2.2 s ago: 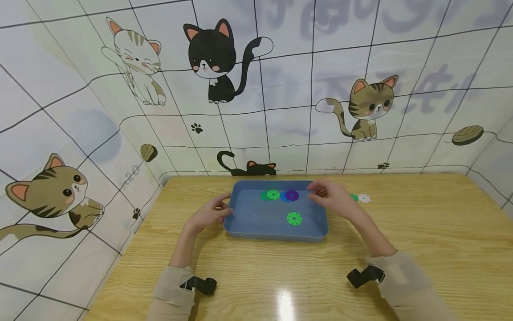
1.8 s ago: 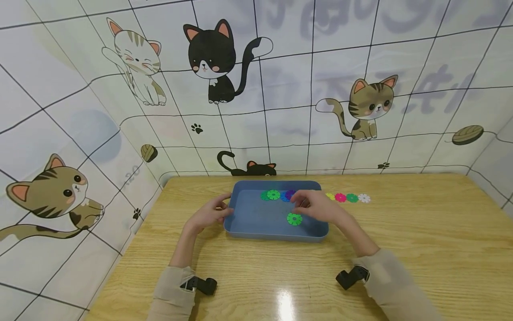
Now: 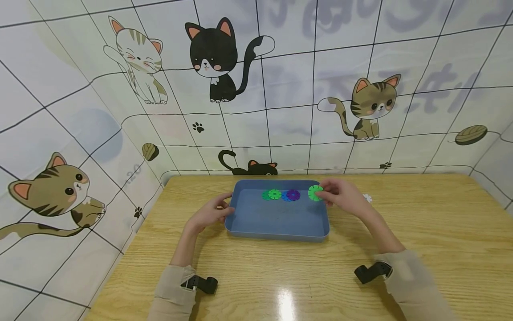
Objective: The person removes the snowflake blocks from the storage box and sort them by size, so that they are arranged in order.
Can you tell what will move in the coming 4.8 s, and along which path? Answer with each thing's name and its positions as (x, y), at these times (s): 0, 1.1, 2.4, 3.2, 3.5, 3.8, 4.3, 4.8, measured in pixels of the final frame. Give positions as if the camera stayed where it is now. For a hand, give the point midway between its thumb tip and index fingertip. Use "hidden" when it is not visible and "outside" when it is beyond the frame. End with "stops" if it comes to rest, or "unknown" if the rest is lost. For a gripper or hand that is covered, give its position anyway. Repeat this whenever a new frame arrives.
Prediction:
large light green snowflake block: (315, 193) (365, 186) (382, 198) stops
right hand: (321, 194) (372, 187) (390, 197) (390, 194) (385, 188) (372, 187) (349, 187) (321, 191)

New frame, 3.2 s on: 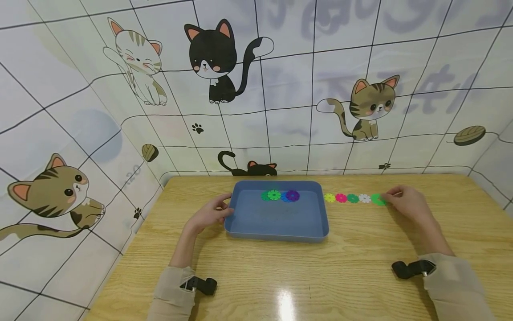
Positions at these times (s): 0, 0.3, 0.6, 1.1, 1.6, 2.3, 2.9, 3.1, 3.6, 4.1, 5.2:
purple snowflake block: (293, 195) (293, 195) (293, 195) (293, 195) (293, 195) (293, 195) (292, 196) (292, 200) (291, 204) (299, 193) (361, 188)
right hand: (389, 195) (384, 189) (371, 187) (349, 187) (320, 192) (294, 195) (292, 197) (293, 197) (295, 199) (304, 191) (367, 187)

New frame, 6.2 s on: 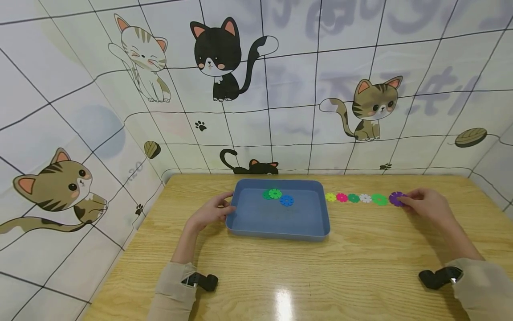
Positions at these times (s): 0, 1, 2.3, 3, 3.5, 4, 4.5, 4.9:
right hand: (407, 199) (406, 200) (360, 184) (310, 190) (294, 196) (289, 201) (293, 197) (298, 193)

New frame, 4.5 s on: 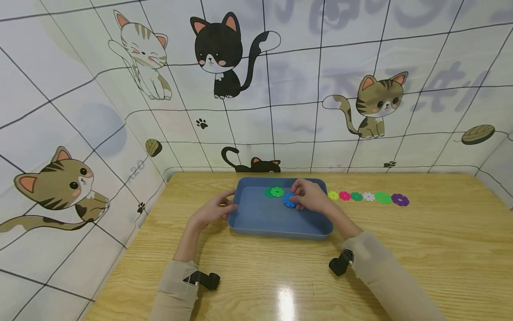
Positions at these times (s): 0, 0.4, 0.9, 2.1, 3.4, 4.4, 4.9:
blue snowflake block: (291, 201) (295, 197) (310, 190) (371, 186) (418, 199) stops
right hand: (295, 196) (300, 192) (316, 188) (378, 186) (430, 197) (421, 190) (386, 182)

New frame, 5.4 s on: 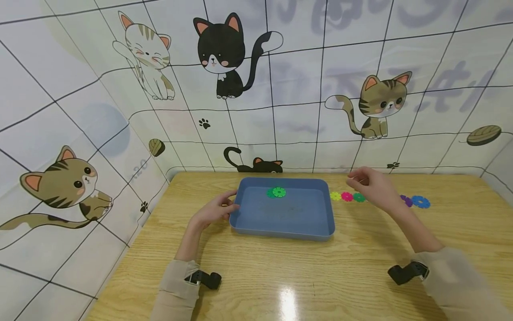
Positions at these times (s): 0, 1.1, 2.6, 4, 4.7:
large light green snowflake block: (279, 192) (279, 192) (287, 196) (347, 184) (395, 187)
right hand: (351, 180) (291, 195) (291, 193) (354, 185) (404, 188)

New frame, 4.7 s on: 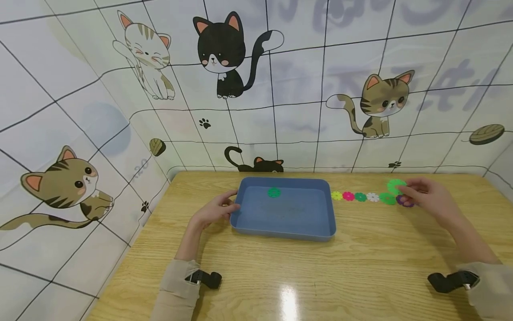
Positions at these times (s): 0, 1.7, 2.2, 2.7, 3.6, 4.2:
large light green snowflake block: (397, 187) (439, 201) stops
right hand: (405, 188) (456, 201) (454, 195) (418, 182) (344, 180) (301, 190)

